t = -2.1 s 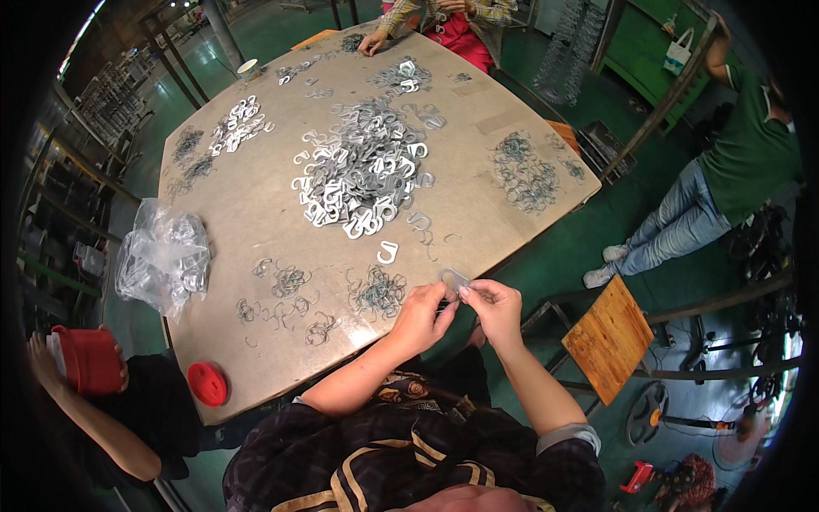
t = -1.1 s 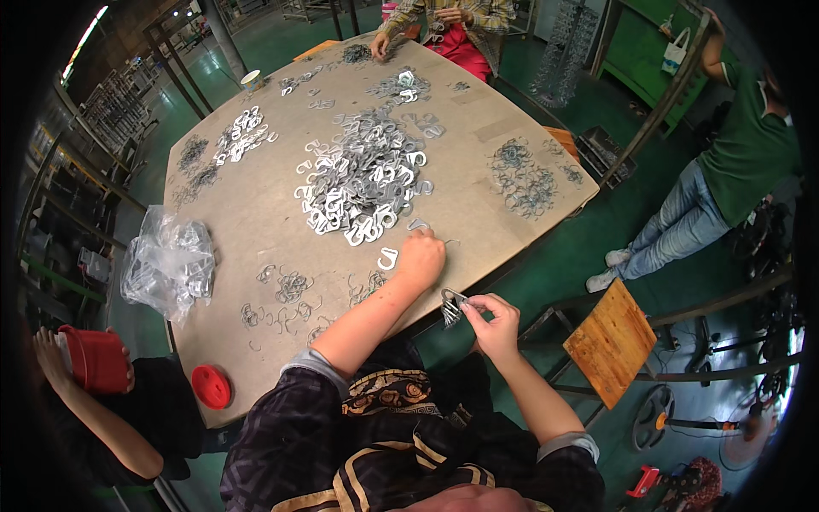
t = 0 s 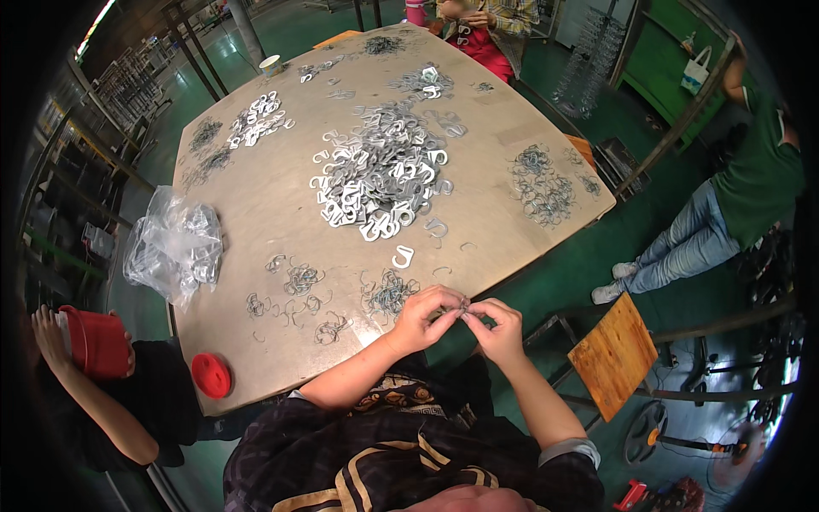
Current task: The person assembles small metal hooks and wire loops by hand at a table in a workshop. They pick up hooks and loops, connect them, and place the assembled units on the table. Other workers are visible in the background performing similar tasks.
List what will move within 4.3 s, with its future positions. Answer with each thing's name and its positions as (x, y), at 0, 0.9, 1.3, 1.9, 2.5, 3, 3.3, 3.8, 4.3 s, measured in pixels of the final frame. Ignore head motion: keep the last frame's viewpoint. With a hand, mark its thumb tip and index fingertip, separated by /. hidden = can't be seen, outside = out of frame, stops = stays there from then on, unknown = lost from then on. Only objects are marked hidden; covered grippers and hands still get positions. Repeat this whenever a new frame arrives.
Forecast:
long chain of metal hooks and wire loops: (463, 311) (458, 340) (450, 327) (470, 315) (491, 315) (480, 323) (482, 318) (479, 313) (461, 328)
flat silver metal hook: (403, 257) (411, 245) (455, 259) (476, 307) (504, 308) (495, 310) (488, 308) (490, 308) hidden
left hand: (458, 315)/(457, 308) (460, 340)/(461, 337) (462, 327)/(461, 322) (465, 325)/(469, 319) (433, 243)/(435, 237) (417, 261)/(414, 260) (437, 265)/(437, 265) (476, 315)/(475, 309) (466, 332)/(466, 328)
right hand: (466, 312)/(468, 310) (421, 246)/(417, 243) (465, 257)/(457, 240) (486, 306)/(486, 288) (512, 311)/(511, 294) (499, 317)/(502, 296) (494, 315)/(499, 290) (483, 318)/(490, 292) (436, 258)/(445, 237)

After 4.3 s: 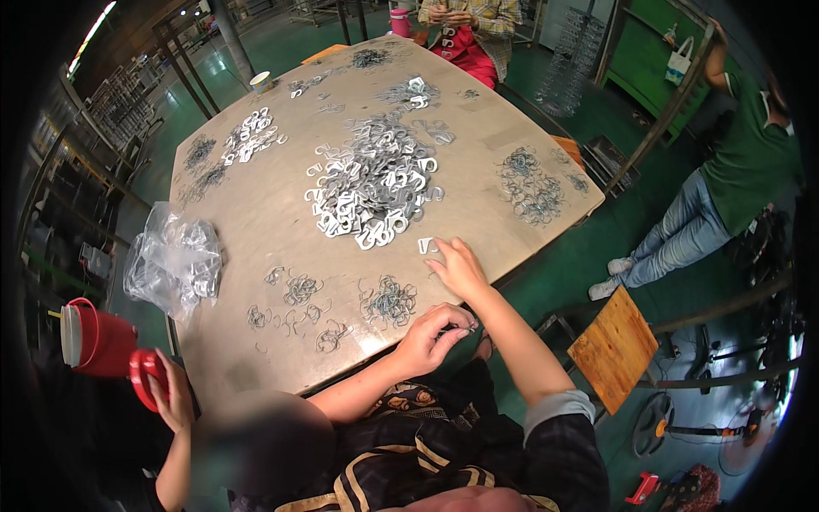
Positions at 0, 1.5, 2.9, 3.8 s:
long chain of metal hooks and wire loops: (458, 328) (497, 330) (613, 465) hidden
flat silver metal hook: (427, 246) (510, 309) (655, 461) hidden
left hand: (463, 331)/(463, 328) (435, 273)/(433, 272) (621, 395)/(632, 380) (555, 367)/(564, 360)
right hand: (431, 263)/(438, 242) (519, 315)/(523, 304) (646, 457)/(653, 459) unknown

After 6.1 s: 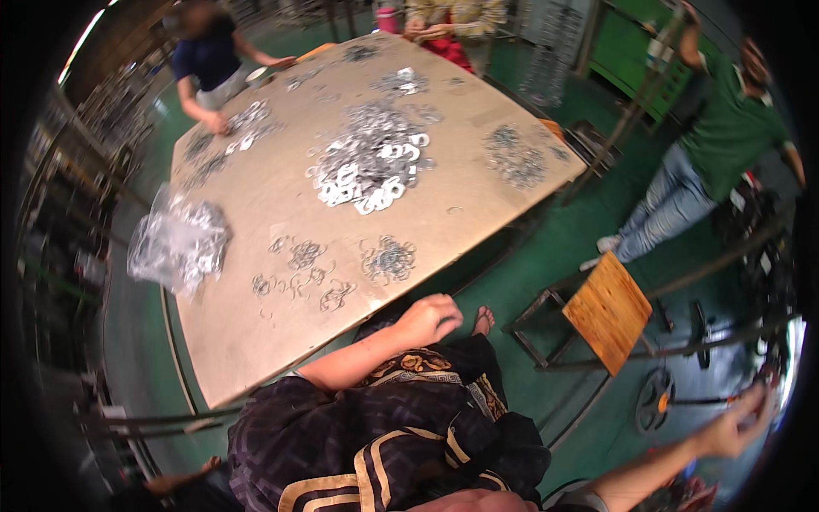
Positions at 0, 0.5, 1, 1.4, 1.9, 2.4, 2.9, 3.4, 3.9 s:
pile of thin wire loops: (389, 260) (402, 261) (379, 269) (378, 262) stops
left hand: (451, 322)/(453, 316) (390, 246)/(376, 228) (362, 293)/(355, 283) (347, 276)/(331, 255) (333, 237)/(314, 221) (341, 218)/(314, 204) (398, 222)/(391, 198) (413, 207)/(385, 186) (313, 242)/(310, 235)
right hand: (741, 345)/(750, 343) (407, 300)/(407, 237) (381, 293)/(365, 248) (378, 285)/(369, 249) (359, 285)/(362, 248) (364, 293)/(362, 253) (405, 244)/(409, 226) (470, 201)/(480, 182) (473, 205)/(483, 188)

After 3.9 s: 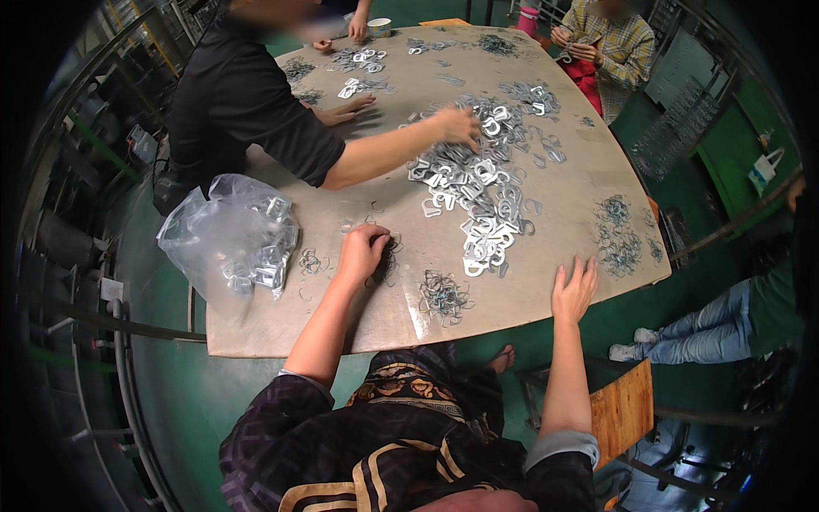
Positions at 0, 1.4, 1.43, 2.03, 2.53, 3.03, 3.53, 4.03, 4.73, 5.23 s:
short chain of metal hooks and wire loops: hidden (471, 260) (471, 260) (474, 263) (456, 241) (454, 247) (455, 242) (447, 250) (445, 252) (455, 262)
left hand: (387, 238)/(387, 229) (431, 253)/(432, 251) (438, 259)/(440, 257) (432, 267)/(432, 265) (436, 277)/(434, 273) (419, 260)/(418, 259) (382, 239)/(382, 239) (435, 254)/(429, 250) (437, 246)/(437, 242) (448, 259)/(448, 255)
right hand: (560, 270)/(578, 256) (477, 257)/(484, 252) (477, 255)/(483, 252) (479, 274)/(481, 256) (459, 244)/(465, 243) (458, 250)/(465, 246) (460, 249)/(467, 245) (449, 259)/(457, 254) (515, 267)/(521, 250) (520, 275)/(523, 266)

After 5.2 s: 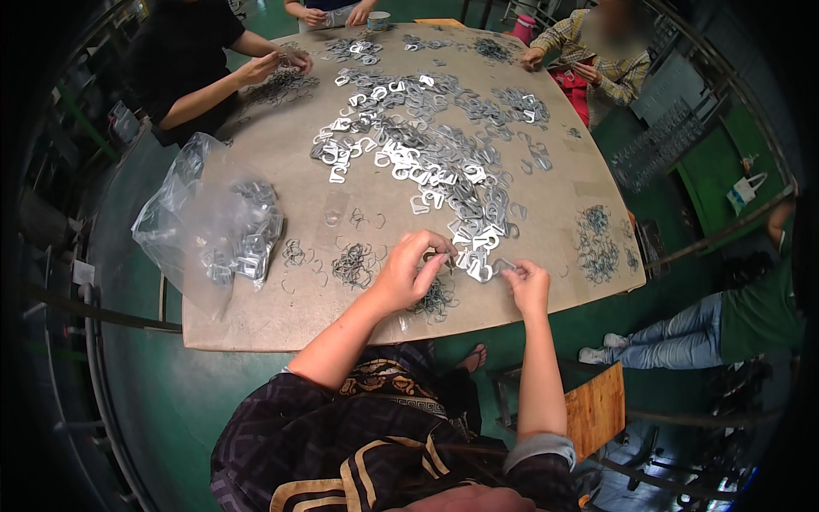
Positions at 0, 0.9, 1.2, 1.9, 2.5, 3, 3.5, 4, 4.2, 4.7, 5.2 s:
short chain of metal hooks and wire loops: (447, 260) (483, 280) (467, 270) (477, 261) (489, 245) (473, 249) (440, 255) (420, 245) (420, 245) (408, 251) (450, 271)
flat silver metal hook: (504, 266) (511, 233) (509, 230) (492, 242) (494, 235) (473, 237) (446, 248) hidden hidden hidden hidden
flat silver metal hook: hidden hidden hidden hidden (451, 274) (451, 274) (451, 274) (451, 274) (451, 272) (486, 263) (501, 252)
left hand: (440, 257)/(440, 253) (477, 275)/(480, 268) (472, 270)/(474, 263) (468, 271)/(472, 259) (346, 260)/(347, 254) (370, 262)/(369, 260) (426, 256)/(427, 254) (412, 238)/(412, 233) (409, 239)/(409, 233) (399, 245)/(399, 241) (444, 267)/(446, 264)
right hand: (502, 276)/(506, 267) (511, 241)/(515, 232) (509, 239)/(513, 232) (494, 251)/(498, 238) (497, 246)/(500, 233) (473, 253)/(473, 230) (450, 259)/(462, 222) (476, 267)/(481, 247) (452, 280)/(458, 264) (495, 263)/(493, 254) (513, 239)/(507, 241)

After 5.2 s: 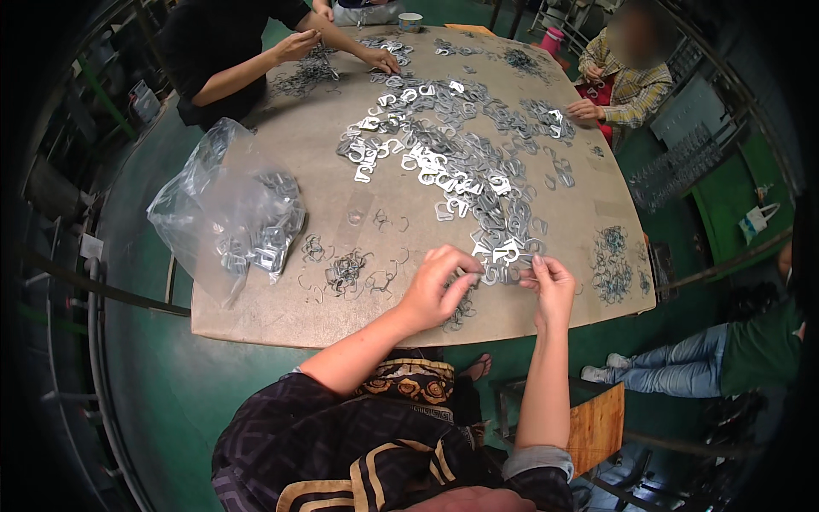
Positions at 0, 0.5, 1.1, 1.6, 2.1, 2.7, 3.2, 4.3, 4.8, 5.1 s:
short chain of metal hooks and wire loops: (473, 282) (518, 272) (556, 365) (492, 392) (478, 379) (484, 382) (487, 389) (504, 381) stops
flat silver metal hook: (525, 268) (526, 261) (571, 362) hidden hidden hidden hidden hidden hidden hidden
left hand: (468, 277)/(471, 274) (500, 284)/(506, 278) (383, 287)/(379, 282) (374, 235)/(377, 227) (337, 259)/(340, 249) (367, 242)/(367, 242) (361, 239)/(360, 240) (497, 383)/(501, 379) (508, 378)/(508, 376) (508, 383)/(508, 380)
right hand: (535, 255)/(529, 256) (527, 275)/(532, 258) (572, 374)/(577, 357) (504, 400)/(504, 388) (493, 389)/(493, 379) (491, 389)/(491, 379) (493, 393)/(494, 383) (499, 391)/(527, 361) (504, 382)/(534, 359) (501, 384)/(528, 360)

